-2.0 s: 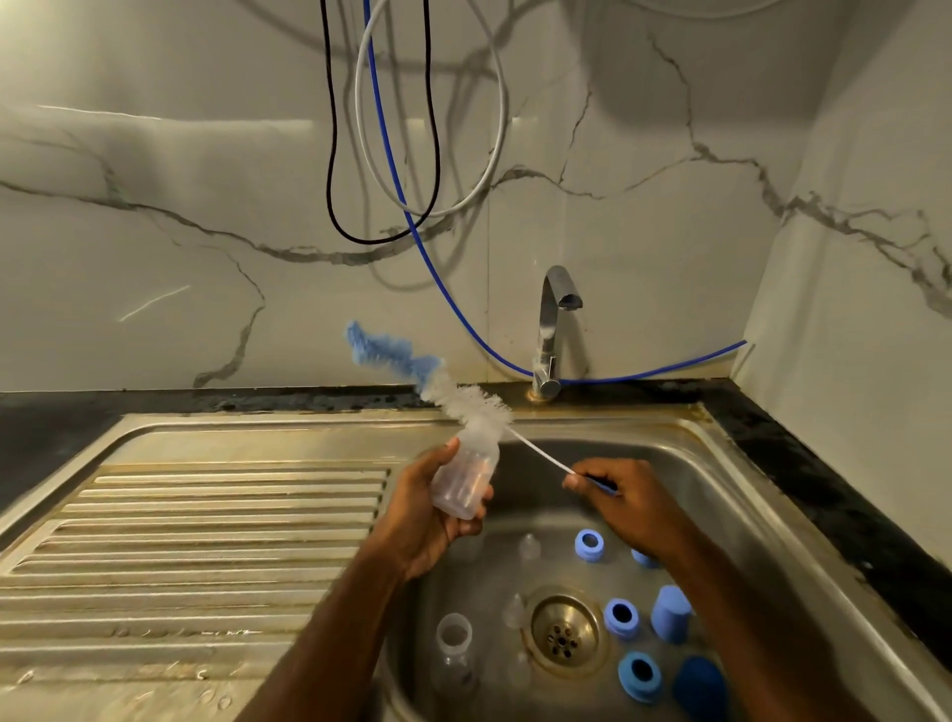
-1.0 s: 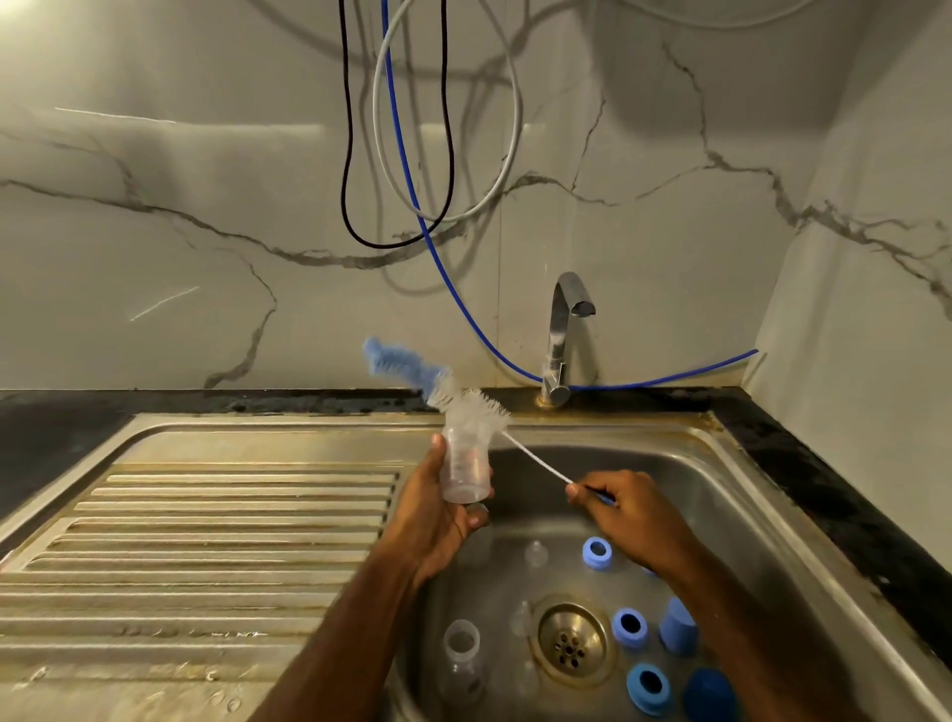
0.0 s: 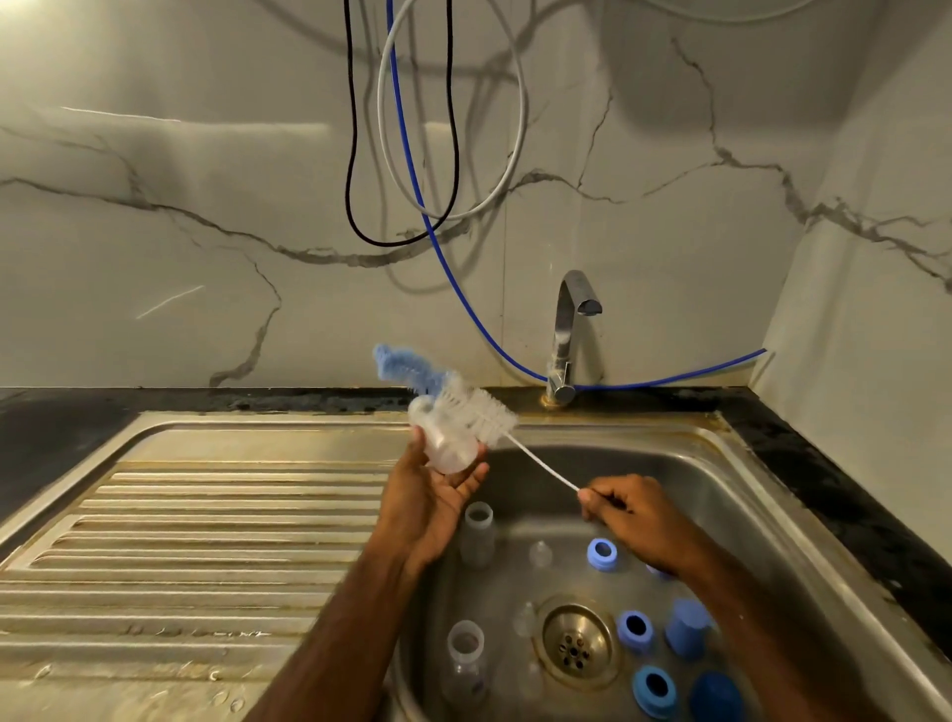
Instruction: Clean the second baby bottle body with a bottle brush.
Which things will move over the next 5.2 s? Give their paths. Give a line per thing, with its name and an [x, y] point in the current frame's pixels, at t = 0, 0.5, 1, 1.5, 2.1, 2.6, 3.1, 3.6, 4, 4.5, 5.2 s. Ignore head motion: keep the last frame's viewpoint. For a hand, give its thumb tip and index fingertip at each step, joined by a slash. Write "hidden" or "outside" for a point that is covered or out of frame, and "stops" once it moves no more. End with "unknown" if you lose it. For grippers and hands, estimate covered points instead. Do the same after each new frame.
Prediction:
blue and white bottle brush: [473, 409] [480, 405] [455, 427] [469, 425] [459, 413] [459, 415] [476, 403] [466, 414] [476, 396] [472, 413] [474, 411]
clear baby bottle body: [445, 436] [456, 444] [453, 450] [454, 448] [458, 452] [437, 439] [451, 437] [447, 433] [461, 434] [497, 459] [462, 449]
left hand: [424, 430]/[452, 428] [435, 436]/[466, 438] [432, 439]/[464, 433] [444, 431]/[467, 431] [437, 434]/[470, 426] [422, 425]/[446, 427] [434, 427]/[458, 423] [426, 421]/[454, 416] [444, 426]/[464, 424] [493, 456]/[495, 435] [459, 437]/[475, 426]
right hand: [581, 491]/[583, 519] [581, 485]/[590, 514] [574, 498]/[593, 528] [578, 498]/[596, 530] [567, 496]/[587, 529] [573, 482]/[577, 509] [580, 481]/[586, 508] [577, 480]/[590, 510] [577, 479]/[587, 510] [580, 485]/[592, 514] [566, 501]/[586, 539]

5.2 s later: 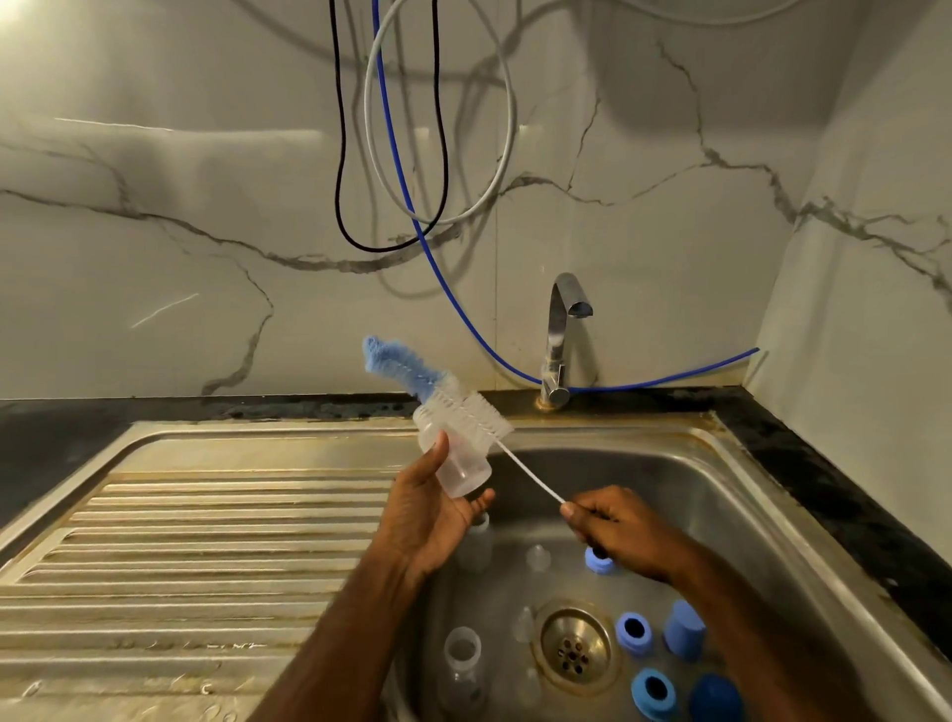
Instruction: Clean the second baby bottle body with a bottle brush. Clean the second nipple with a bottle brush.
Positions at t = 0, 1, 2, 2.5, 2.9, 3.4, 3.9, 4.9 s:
blue and white bottle brush: [467, 415] [505, 414] [515, 424] [504, 429] [513, 393] [474, 408] [476, 427] [468, 422]
clear baby bottle body: [455, 454] hidden hidden [464, 589] stops
clear bottle nipple: [524, 625] [524, 625] hidden hidden [514, 488] [487, 456] [477, 457] [472, 453]
left hand: [452, 442]/[469, 431] [468, 602]/[494, 533] [534, 599]/[553, 572] [538, 599]/[547, 587] [500, 501]/[503, 485] [479, 468]/[480, 449] [470, 448]/[488, 461] [465, 446]/[485, 456]
right hand: [561, 505]/[582, 542] [613, 500]/[608, 519] [618, 503]/[614, 520] [609, 503]/[605, 522] [605, 481]/[597, 504] [580, 497]/[575, 516] [583, 505]/[579, 522] [568, 512]/[572, 538]

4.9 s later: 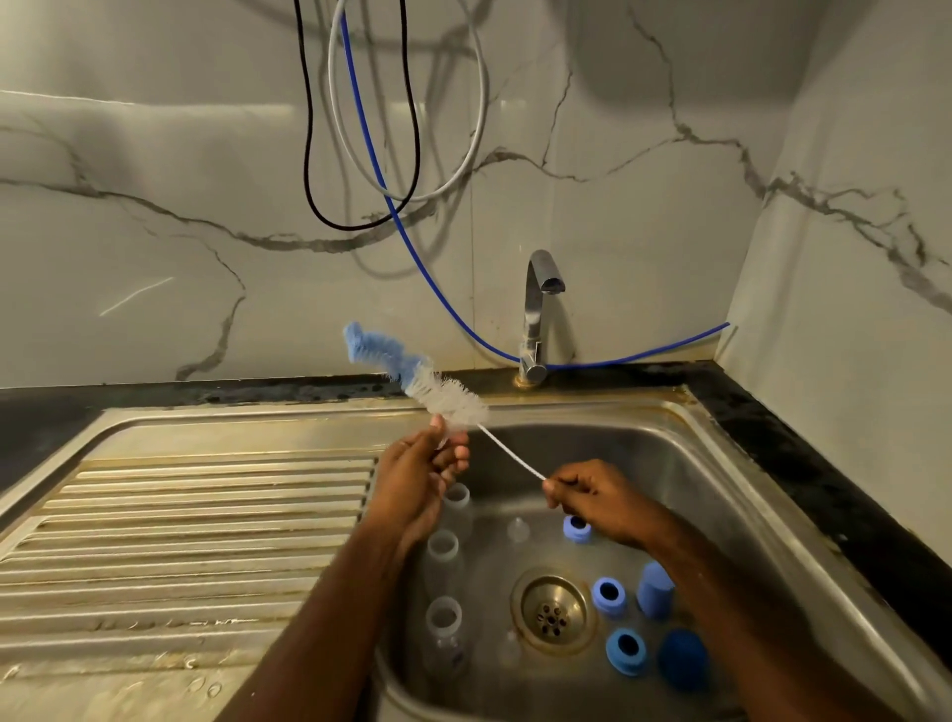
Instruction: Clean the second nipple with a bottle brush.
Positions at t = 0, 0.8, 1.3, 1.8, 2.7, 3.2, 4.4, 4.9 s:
clear bottle nipple: [449, 429] [461, 423] [453, 434] [451, 431] [449, 422] [438, 431] [455, 447] [445, 437]
left hand: [443, 422]/[463, 432] [457, 422]/[463, 415] [446, 424]/[466, 431] [442, 424]/[460, 437] [454, 424]/[445, 410] [459, 434]/[444, 410] [449, 434]/[468, 432] [436, 432]/[438, 434]
right hand: [544, 484]/[548, 507] [533, 490]/[539, 517] [543, 477]/[551, 501] [552, 474]/[560, 494] [525, 498]/[536, 528] [527, 498]/[540, 530] [546, 487]/[557, 514] [547, 487]/[561, 516]

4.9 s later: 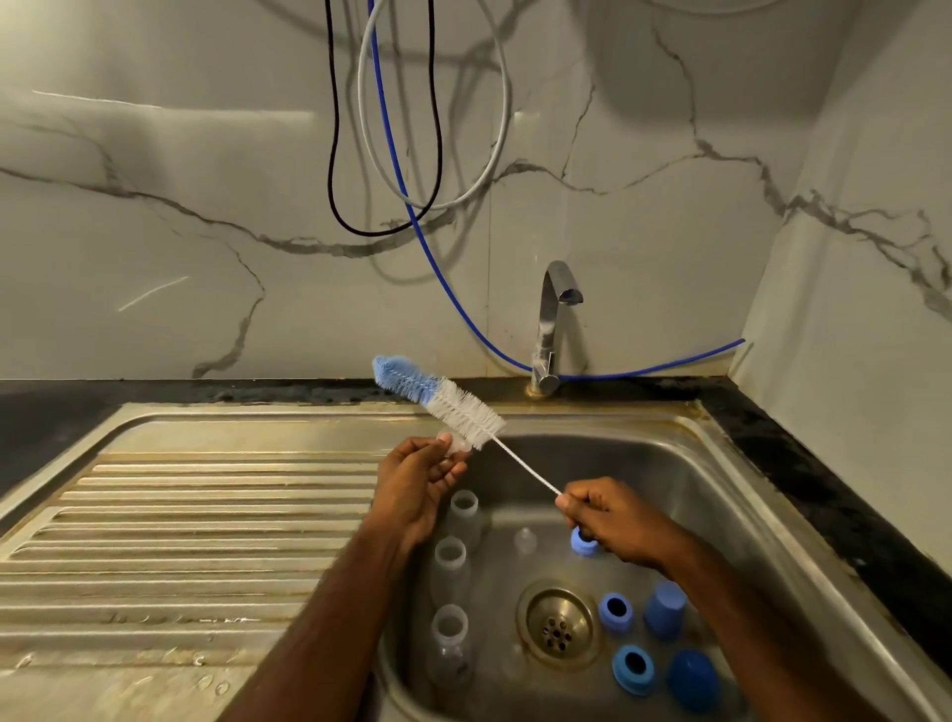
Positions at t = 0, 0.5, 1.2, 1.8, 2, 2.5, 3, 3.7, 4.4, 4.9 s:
blue and white bottle brush: [464, 414] [464, 424] [462, 410] [469, 409] [462, 393] [455, 413] [471, 421] [487, 422] [456, 426] [466, 404]
clear bottle nipple: [457, 444] [440, 441] [465, 444] [437, 420] [485, 439] [485, 452] [470, 454] [444, 434] [476, 456] [499, 458]
left hand: [448, 439]/[450, 440] [450, 444]/[442, 434] [466, 445]/[466, 440] [445, 427]/[456, 418] [493, 448]/[501, 453] [498, 459]/[498, 467] [486, 457]/[487, 448] [454, 435]/[457, 438] [480, 459]/[485, 461] [509, 468]/[510, 456]
right hand: [557, 498]/[572, 528] [572, 495]/[577, 526] [570, 482]/[569, 503] [568, 488]/[568, 513] [552, 484]/[553, 511] [560, 487]/[561, 513] [579, 492]/[580, 516] [599, 486]/[597, 506] [566, 491]/[563, 511] [563, 484]/[561, 507]

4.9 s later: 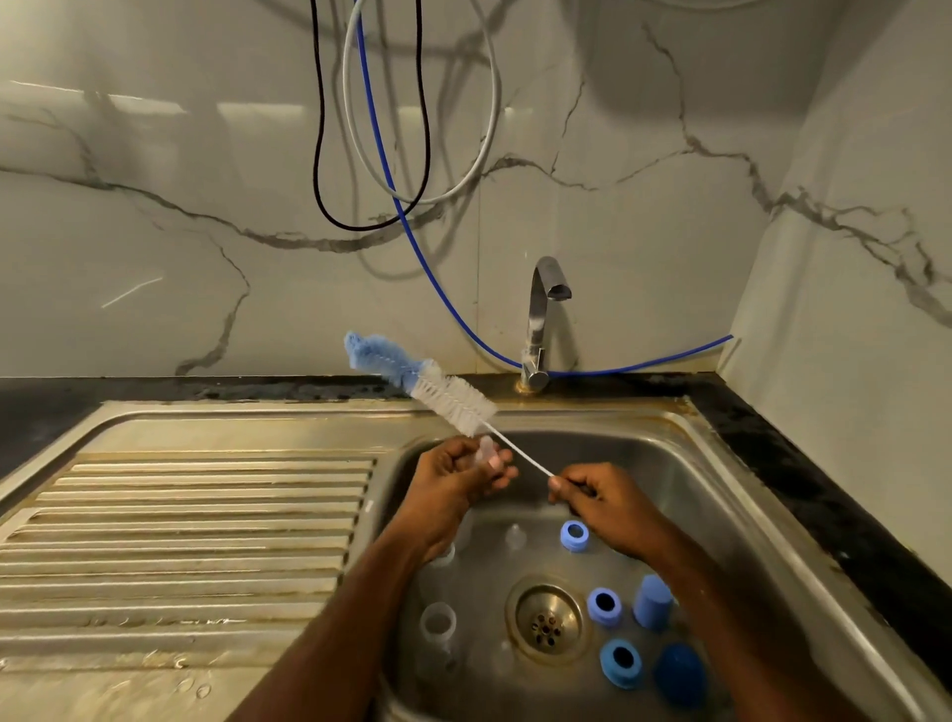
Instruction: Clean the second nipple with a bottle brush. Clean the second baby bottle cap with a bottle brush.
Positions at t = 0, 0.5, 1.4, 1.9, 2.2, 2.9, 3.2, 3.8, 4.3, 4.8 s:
blue and white bottle brush: [454, 400] [528, 379] [518, 415] [531, 420] [519, 420] [458, 398] [460, 394] [449, 401] [460, 384] [455, 404]
clear bottle nipple: [486, 454] [517, 528] hidden hidden hidden [502, 597] stops
periwinkle blue bottle cap ring: [604, 606] [604, 606] [604, 606] [604, 606] [605, 604] [475, 429] [471, 423] [455, 423] [476, 428] [462, 433]
left hand: [498, 465]/[499, 453] [518, 533]/[520, 522] [492, 589]/[510, 569] [607, 605]/[611, 563] [598, 610]/[601, 582] [471, 437]/[475, 423] [453, 417]/[484, 422] [439, 416]/[460, 416] [462, 426]/[475, 419] [443, 415]/[488, 437]
right hand: [552, 480]/[550, 503] [609, 479]/[612, 488] [608, 495]/[613, 503] [619, 499]/[618, 506] [610, 488]/[603, 502] [562, 482]/[557, 508] [562, 474]/[574, 501] [558, 478]/[570, 504] [559, 471]/[573, 499] [568, 472]/[581, 495]

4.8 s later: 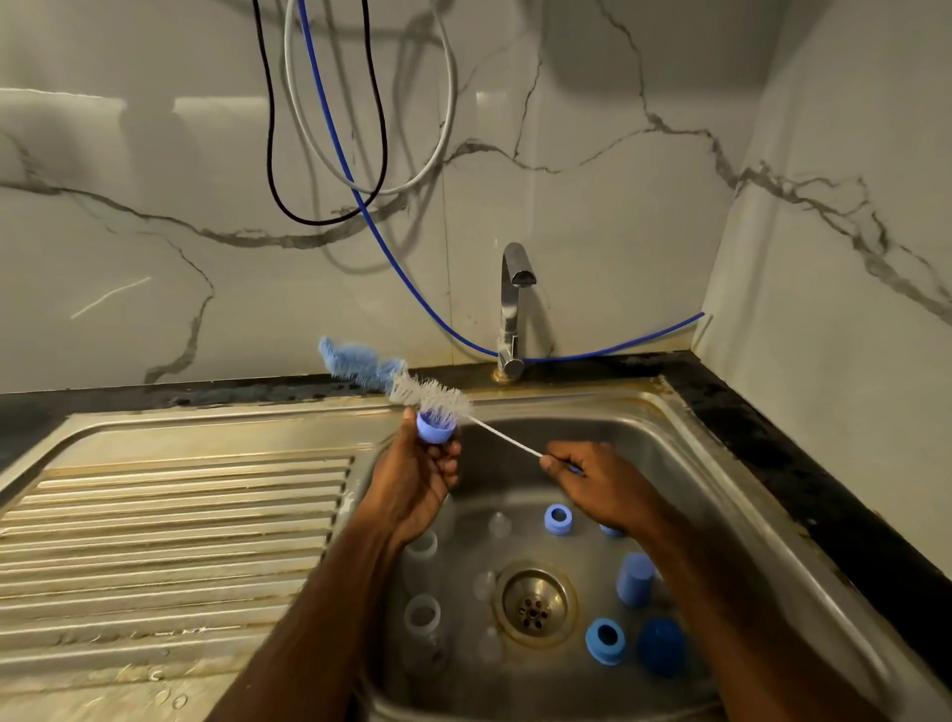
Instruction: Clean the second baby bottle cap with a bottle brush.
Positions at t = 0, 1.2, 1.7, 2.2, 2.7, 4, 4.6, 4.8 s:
blue and white bottle brush: [428, 397] [437, 390] [435, 391] [419, 399] [448, 390] [429, 404] [444, 391] [442, 398]
periwinkle blue bottle cap ring: [436, 426] [440, 416] [440, 422] [434, 424] [442, 421] [444, 429] [462, 434] [439, 425]
left hand: [416, 408]/[462, 428] [441, 432]/[430, 403] [422, 416]/[439, 409] [417, 413]/[459, 425] [425, 415]/[455, 421] [428, 420]/[461, 428] [446, 421]/[475, 430] [423, 410]/[453, 418]
right hand: [544, 458]/[558, 481] [535, 470]/[555, 498] [537, 468]/[553, 495] [528, 468]/[547, 494] [550, 460]/[571, 486] [536, 474]/[564, 500] [540, 470]/[558, 500] [546, 471]/[564, 501]

